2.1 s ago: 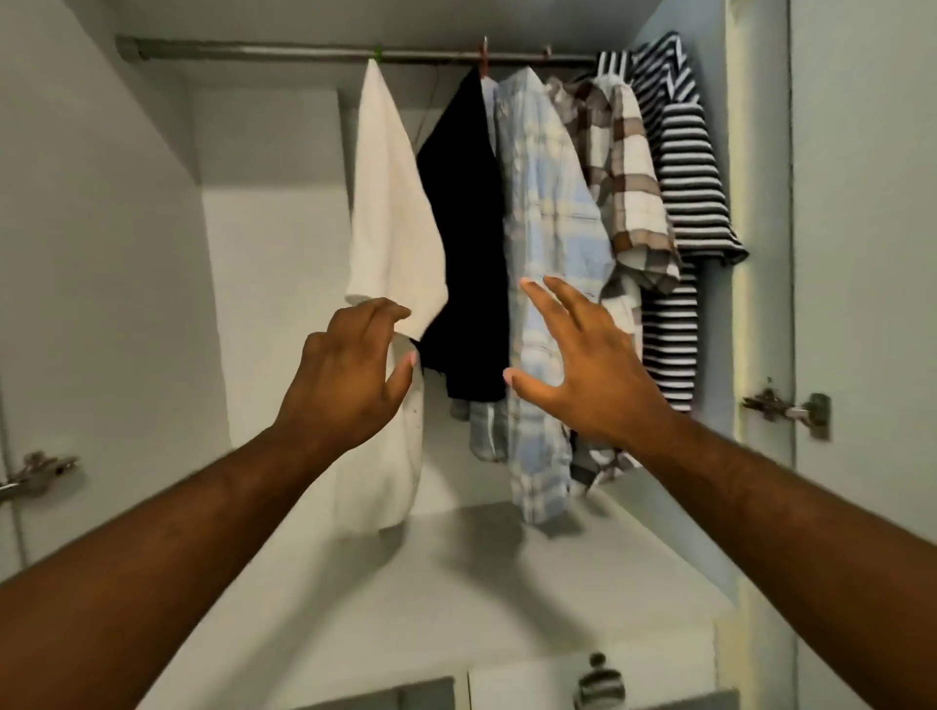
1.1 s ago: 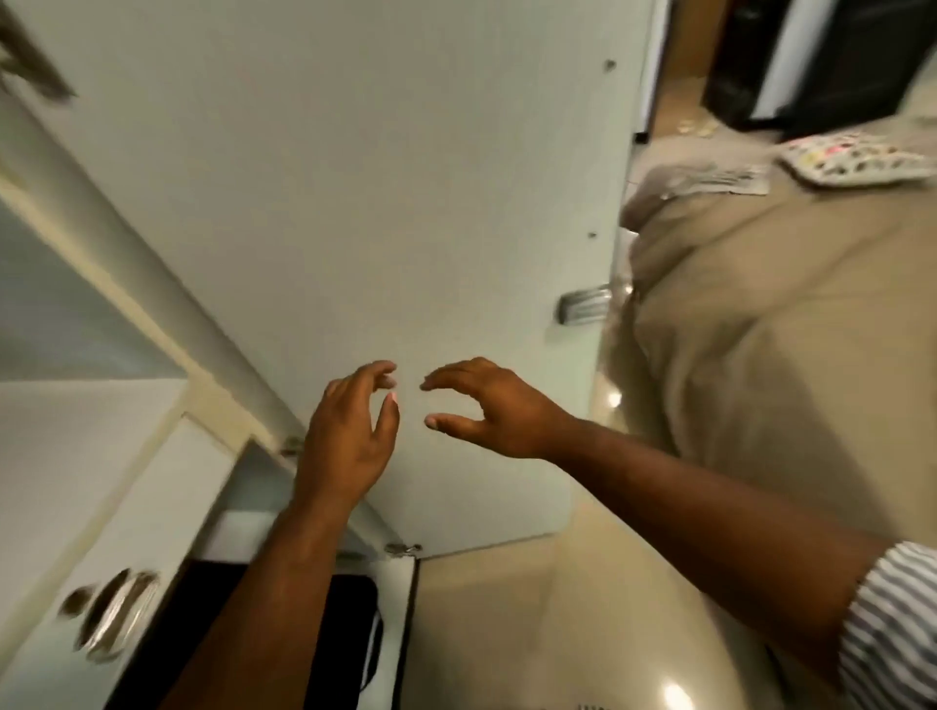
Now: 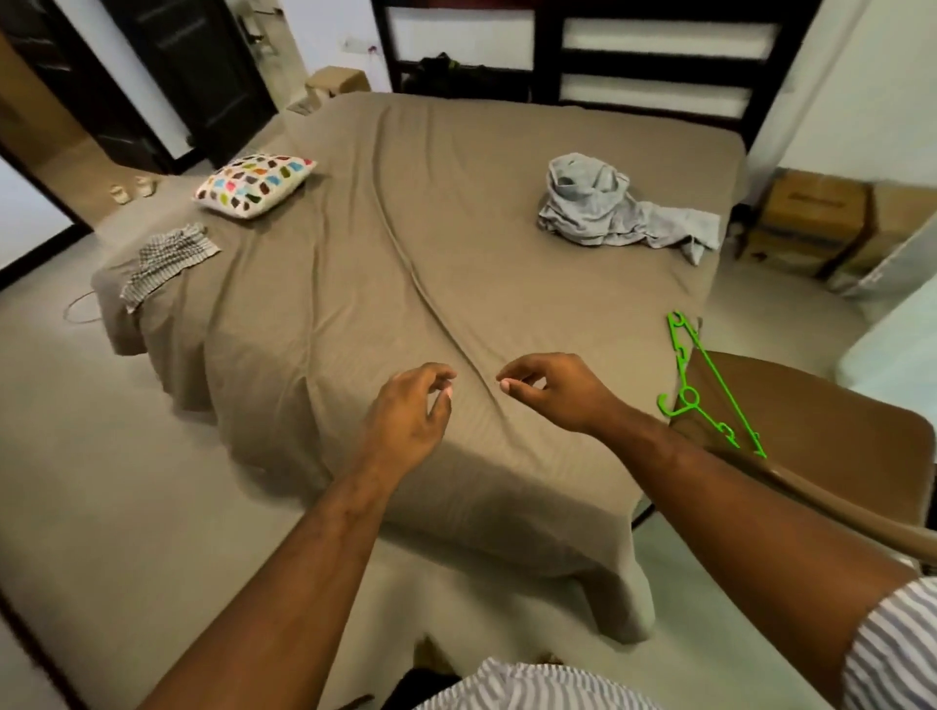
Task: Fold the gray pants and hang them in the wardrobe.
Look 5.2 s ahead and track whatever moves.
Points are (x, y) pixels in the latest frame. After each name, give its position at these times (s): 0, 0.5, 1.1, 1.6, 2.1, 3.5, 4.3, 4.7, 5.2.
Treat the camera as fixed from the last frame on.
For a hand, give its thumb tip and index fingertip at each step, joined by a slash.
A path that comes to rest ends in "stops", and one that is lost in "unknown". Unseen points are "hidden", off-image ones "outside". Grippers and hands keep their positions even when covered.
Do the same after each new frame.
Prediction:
gray pants: (608, 215) (608, 215) (608, 215) (608, 215) (610, 219) (496, 251) (383, 251) (369, 261) (337, 267)
left hand: (447, 392)/(450, 374) (455, 290)/(465, 288) (447, 276)/(456, 269) (484, 298)/(495, 270) (487, 300)/(497, 274) (472, 227)/(491, 241) (337, 153)/(354, 165) (327, 218)/(338, 226) (349, 184)/(355, 191)
right hand: (503, 384)/(500, 380) (517, 310)/(515, 310) (475, 308)/(470, 306) (524, 291)/(520, 291) (561, 249)/(577, 240) (480, 249)/(477, 220) (404, 203)/(398, 222) (378, 184)/(407, 185) (316, 174)/(329, 140)

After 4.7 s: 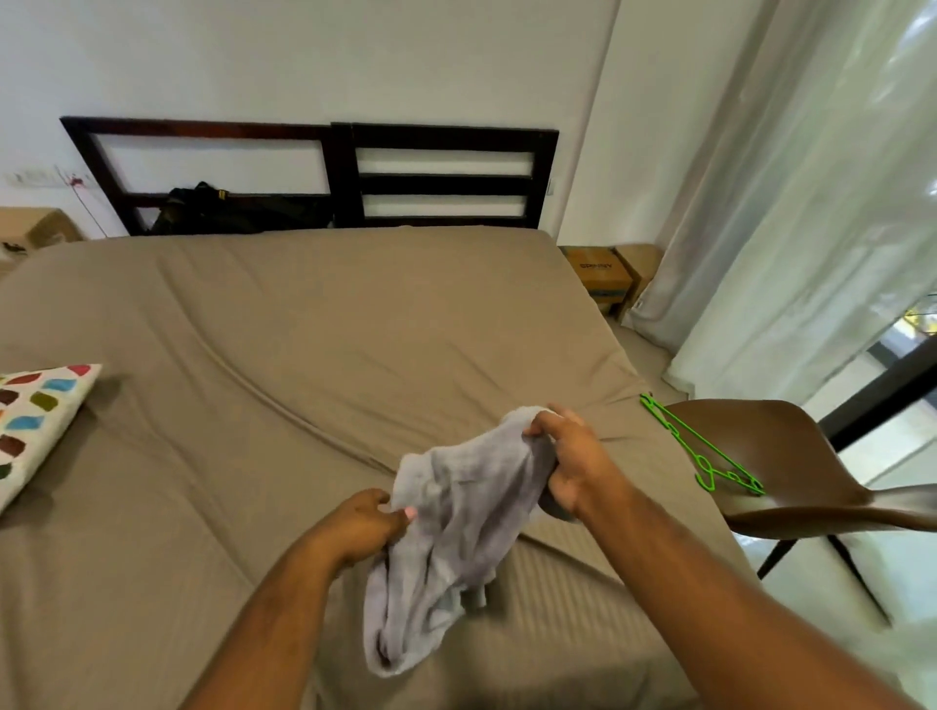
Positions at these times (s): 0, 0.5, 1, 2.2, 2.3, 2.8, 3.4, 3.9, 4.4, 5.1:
gray pants: (457, 520) (454, 565) (469, 493) (676, 62) (655, 122) (608, 177) (593, 180) (594, 172) (617, 206) (367, 241)
left hand: (424, 505)/(410, 501) (454, 443)/(468, 448) (453, 351)/(483, 369) unknown
right hand: (521, 430)/(524, 408) (451, 463)/(443, 402) (532, 453)/(528, 416) outside outside outside outside outside outside outside/(672, 56)

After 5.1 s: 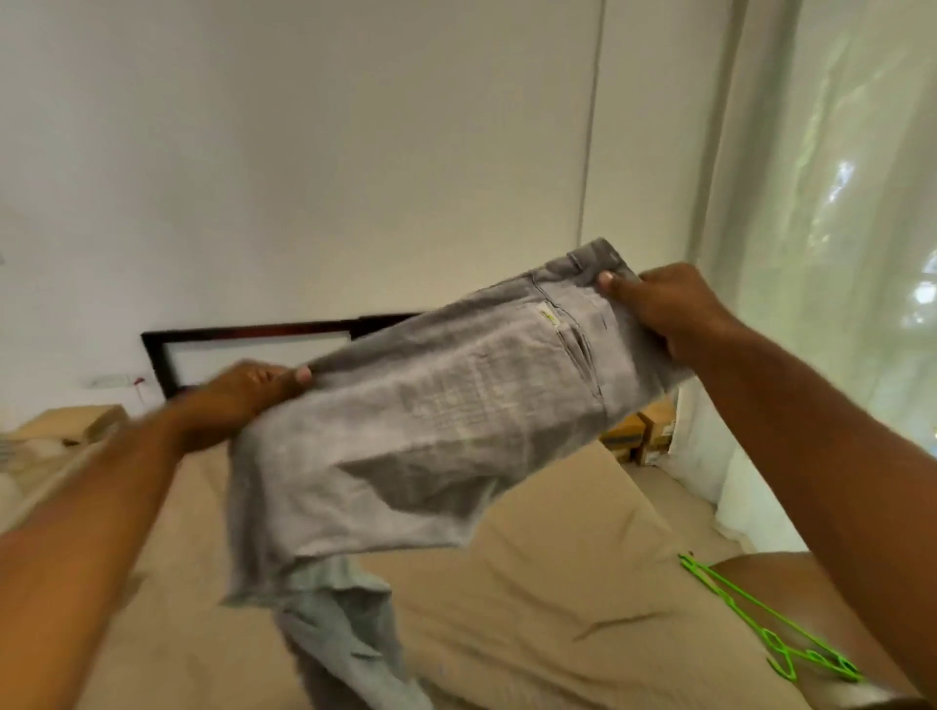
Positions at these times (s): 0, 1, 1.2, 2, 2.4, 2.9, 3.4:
gray pants: (395, 454) (509, 696) (527, 702) (560, 709) outside outside outside
left hand: (316, 372)/(303, 420) outside outside outside outside outside outside
right hand: (595, 278)/(614, 311) outside (681, 707)/outside outside outside outside outside

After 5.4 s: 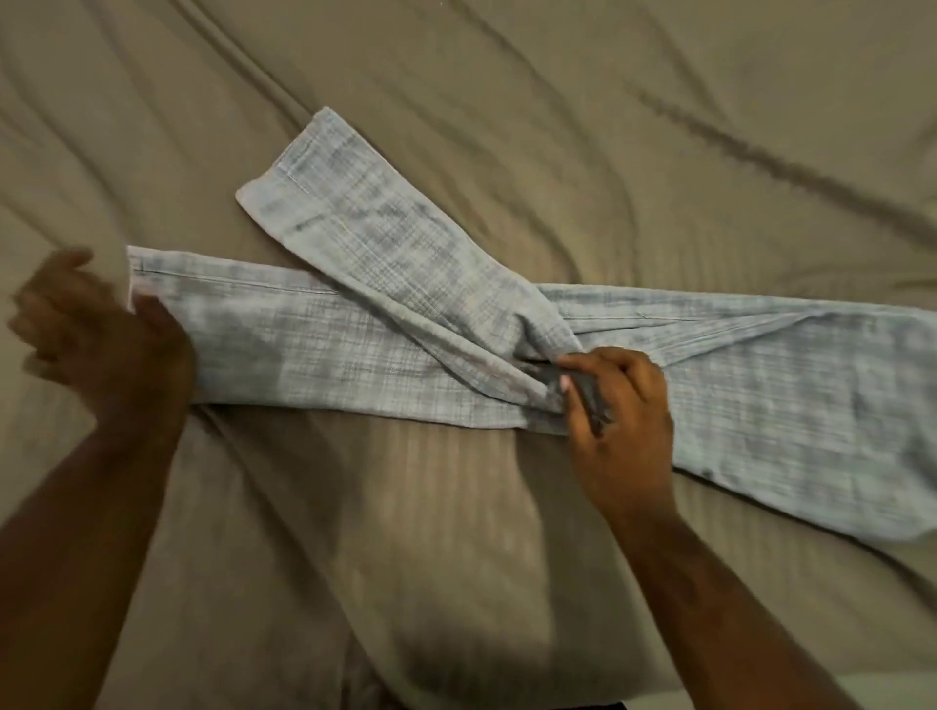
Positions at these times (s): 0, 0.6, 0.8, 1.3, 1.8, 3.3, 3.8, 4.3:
gray pants: (630, 359) (639, 379) (633, 355) (593, 358) (596, 357) (589, 373) stops
left hand: (153, 282)/(133, 269) (275, 276)/(267, 205) (222, 349)/(147, 278) (154, 332)/(104, 267) (142, 265)/(118, 278) (184, 308)/(146, 284) (281, 355)/(230, 302) (705, 392)/(696, 337)
right hand: (571, 381)/(568, 359) (633, 328)/(630, 326) (612, 275)/(609, 275) (420, 419)/(410, 367) (377, 416)/(374, 374) (303, 334)/(309, 298) (556, 378)/(570, 323) (817, 385)/(817, 344)

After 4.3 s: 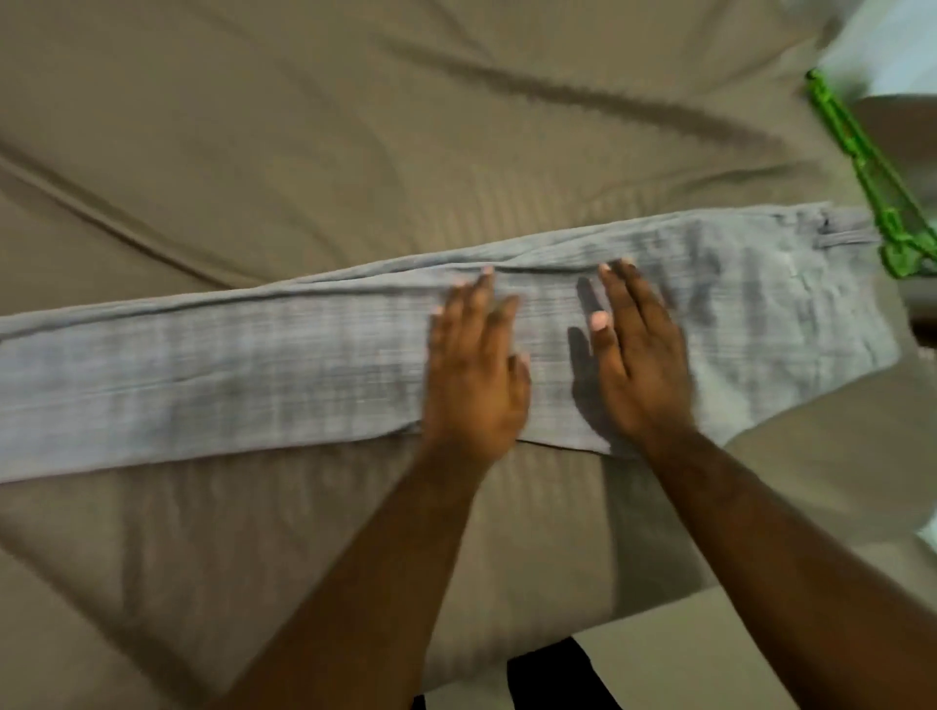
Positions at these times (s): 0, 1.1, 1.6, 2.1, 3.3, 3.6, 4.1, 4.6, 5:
gray pants: (417, 351) (417, 351) (417, 351) (417, 351) (417, 351) (461, 320) (447, 332) stops
green plastic hanger: (876, 183) (876, 183) (890, 189) outside outside outside outside (875, 319) (833, 316)
left hand: (494, 349)/(476, 293) (655, 358)/(616, 295) (755, 340)/(736, 272) (764, 348)/(741, 269) (749, 398)/(762, 406) (883, 409)/(879, 353) (829, 301)/(795, 277) (864, 357)/(884, 313) (838, 332)/(847, 307)
right hand: (603, 314)/(606, 270) (858, 273)/(857, 241) (912, 274)/(900, 243) outside outside outside outside outside (900, 310)/(874, 329)

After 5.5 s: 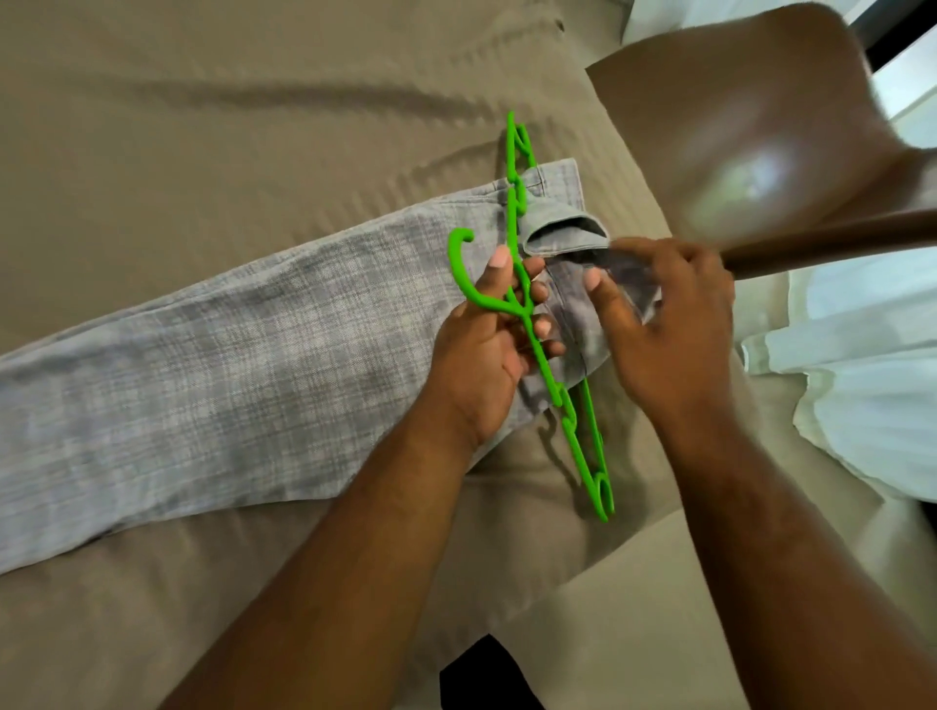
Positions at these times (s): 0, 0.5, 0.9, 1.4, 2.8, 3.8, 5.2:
gray pants: (271, 381) (278, 378) (284, 396) (203, 418) hidden hidden hidden
green plastic hanger: (536, 315) (496, 313) (304, 353) (182, 380) hidden hidden hidden
left hand: (505, 252)/(541, 267) (470, 250)/(500, 265) (247, 270)/(286, 290) (155, 320)/(185, 341) unknown
right hand: (590, 271)/(614, 244) (563, 230)/(583, 224) (622, 278)/(648, 282) (202, 428)/(202, 431) unknown

